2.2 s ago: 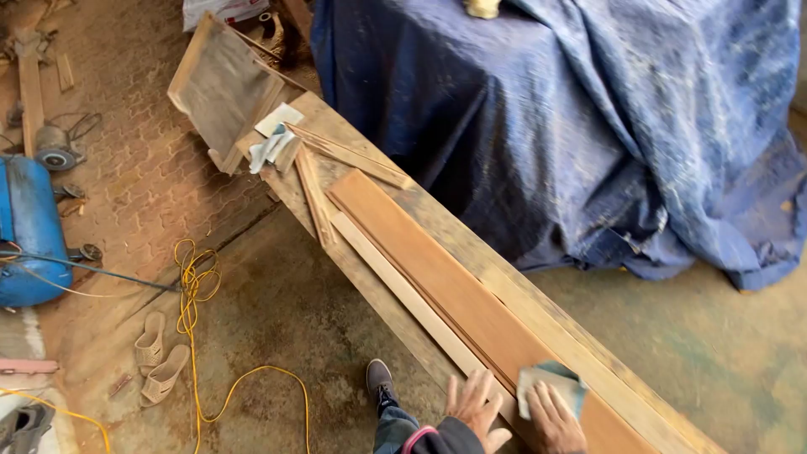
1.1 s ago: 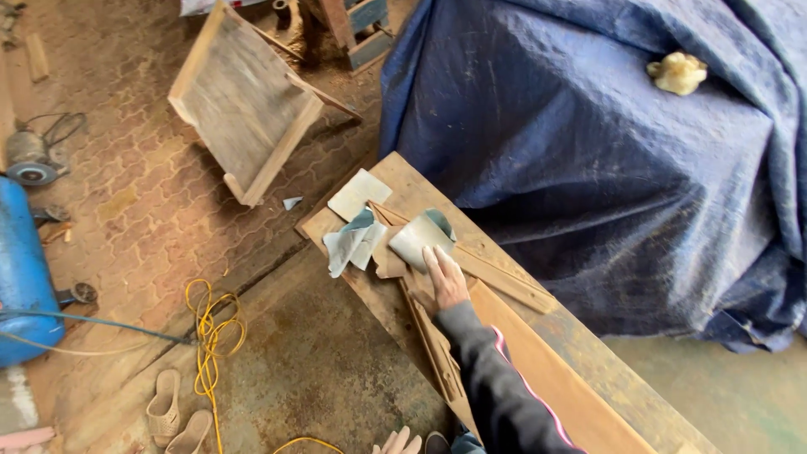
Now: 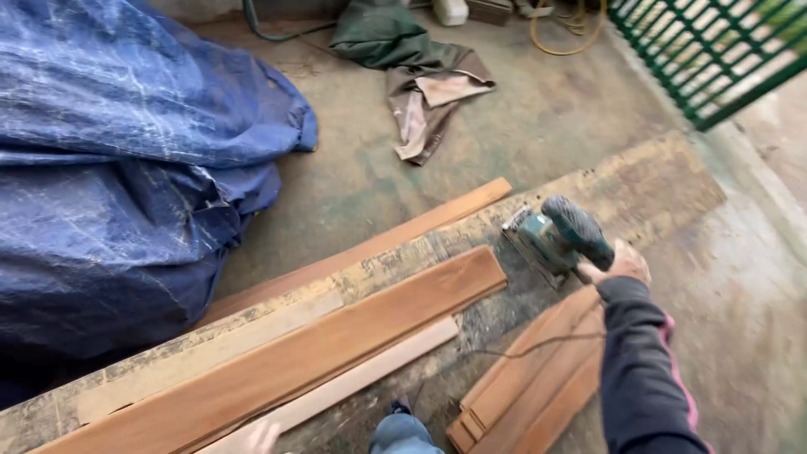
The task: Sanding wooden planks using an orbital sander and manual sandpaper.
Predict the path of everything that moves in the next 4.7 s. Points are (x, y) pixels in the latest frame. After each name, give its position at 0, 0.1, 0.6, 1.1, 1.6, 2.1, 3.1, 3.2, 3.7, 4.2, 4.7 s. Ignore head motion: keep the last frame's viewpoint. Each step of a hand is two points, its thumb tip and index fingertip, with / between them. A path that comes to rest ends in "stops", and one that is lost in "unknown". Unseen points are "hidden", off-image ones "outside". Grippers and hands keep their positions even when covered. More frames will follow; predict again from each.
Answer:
teal orbital sander: (559, 240) (571, 257) (597, 279) (500, 308) (452, 320) (401, 353) (268, 412) (261, 406) (199, 426) (187, 423) (349, 369)
right hand: (583, 267)/(616, 244) (594, 279)/(616, 265) (616, 321)/(630, 321) (543, 331)/(541, 304) (502, 327)/(497, 304) (462, 352)/(457, 327) (367, 382)/(368, 352) (352, 384)/(356, 354) (296, 399)/(299, 368) (292, 394)/(291, 372) (430, 360)/(428, 334)

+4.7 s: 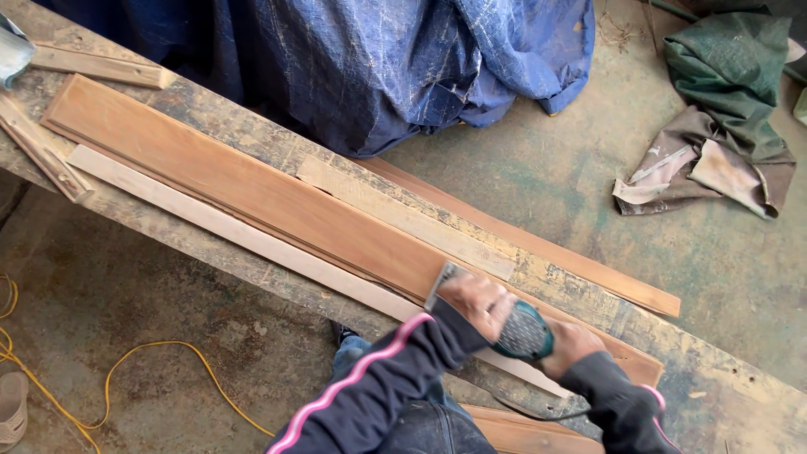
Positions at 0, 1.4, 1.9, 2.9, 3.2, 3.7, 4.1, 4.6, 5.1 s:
teal orbital sander: (507, 323) (559, 349) (555, 323) (298, 208) (299, 201) (330, 216) (360, 241) (422, 265) (471, 299)
left hand: (511, 298)/(500, 301) (563, 327)/(547, 330) (557, 297)/(545, 303) (268, 160)/(268, 175) (269, 155)/(269, 169) (308, 168)/(305, 182) (355, 193)/(351, 207) (421, 218)/(408, 232) (472, 254)/(458, 266)
right hand: (522, 356)/(533, 333) (582, 378)/(583, 353) (570, 355)/(582, 337) (324, 245)/(338, 223) (323, 242)/(335, 217) (350, 257)/(362, 234) (379, 280)/(389, 255) (435, 305)/(446, 277) (481, 334)/(495, 310)

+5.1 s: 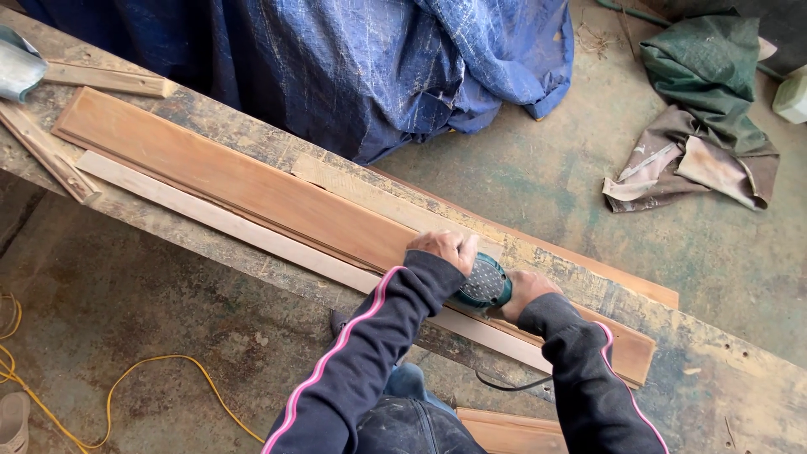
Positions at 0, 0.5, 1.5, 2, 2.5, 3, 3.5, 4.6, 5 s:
teal orbital sander: (475, 280) (501, 292) (422, 266) (454, 280) (530, 318) (540, 319) (517, 310) (450, 256) (424, 243)
left hand: (474, 235)/(462, 249) (501, 251)/(487, 262) (414, 223)/(405, 236) (445, 237)/(433, 251) (534, 284)/(517, 293) (545, 288)/(529, 295) (520, 276)/(501, 284) (438, 212)/(429, 226) (408, 196)/(399, 214)
right hand: (486, 313)/(499, 291) (514, 320)/(520, 299) (439, 302)/(448, 276) (467, 311)/(477, 288) (547, 350)/(557, 329) (555, 352)/(567, 332) (531, 343)/(541, 321) (467, 291)/(473, 269) (442, 276)/(449, 253)

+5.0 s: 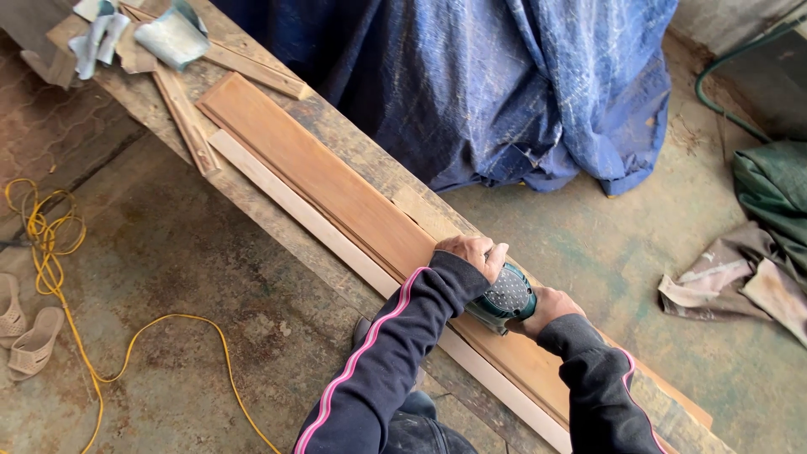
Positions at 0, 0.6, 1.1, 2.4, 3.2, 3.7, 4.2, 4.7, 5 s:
teal orbital sander: (502, 290) (459, 261) (434, 232) (541, 328) (553, 371) (505, 331) (432, 259) (390, 213) (391, 221)
left hand: (504, 245)/(487, 257) (461, 213)/(448, 225) (435, 185)/(422, 199) (550, 286)/(532, 292) (567, 334)/(548, 338) (509, 287)/(493, 295) (433, 213)/(419, 224) (389, 164)/(379, 180) (387, 173)/(375, 189)
right hand: (510, 326)/(519, 305) (469, 297)/(480, 275) (443, 270)/(455, 250) (546, 366)/(560, 350) (559, 408)/(574, 391) (511, 363)/(527, 347) (440, 295)/(453, 279) (401, 251)/(416, 234) (403, 257)/(414, 240)

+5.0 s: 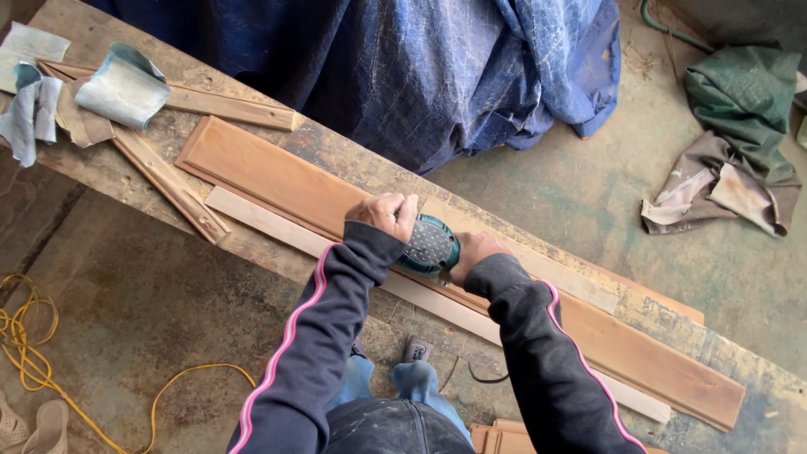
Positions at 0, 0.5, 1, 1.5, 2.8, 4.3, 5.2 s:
teal orbital sander: (424, 243) (480, 276) (536, 302) (598, 338) (580, 326) (573, 312) (415, 223)
left hand: (413, 196)/(400, 215) (477, 233)/(461, 246) (543, 264)/(529, 272) (617, 308)/(598, 315) (592, 294)/(577, 303) (578, 279)/(564, 283) (394, 173)/(385, 189)
right hand: (442, 277)/(447, 254) (500, 298)/(503, 284) (553, 326)/(554, 308) (611, 369)/(619, 351) (592, 353)/(597, 336) (583, 342)/(590, 321) (436, 258)/(447, 237)

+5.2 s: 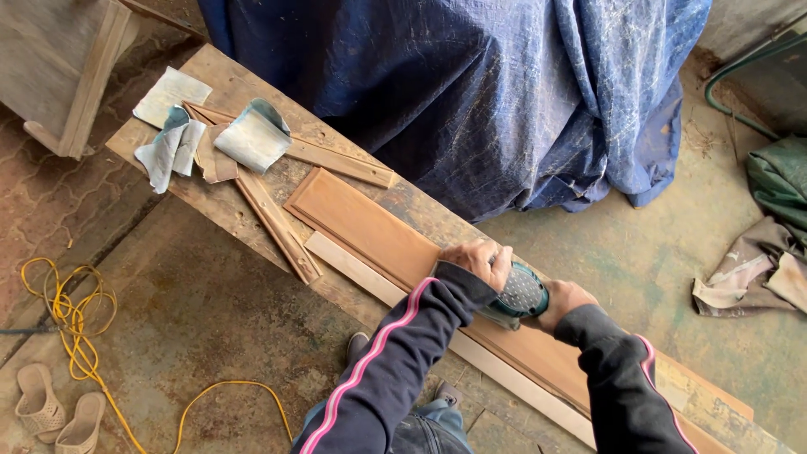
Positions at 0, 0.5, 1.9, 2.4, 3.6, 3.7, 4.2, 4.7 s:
teal orbital sander: (512, 290) (455, 258) (344, 202) (415, 243) (531, 308) (520, 301) (439, 254) (370, 215)
left hand: (508, 248)/(493, 259) (446, 216)/(434, 226) (334, 156)/(325, 171) (407, 196)/(399, 209) (532, 267)/(520, 272) (519, 259)/(505, 266) (430, 209)/(420, 222) (357, 168)/(354, 179)
right hand: (523, 322)/(532, 302) (470, 294)/(478, 273) (362, 238)/(374, 217) (430, 279)/(441, 261) (541, 345)/(550, 325) (529, 337)/(539, 316) (451, 288)/(464, 271) (387, 252)/(399, 235)

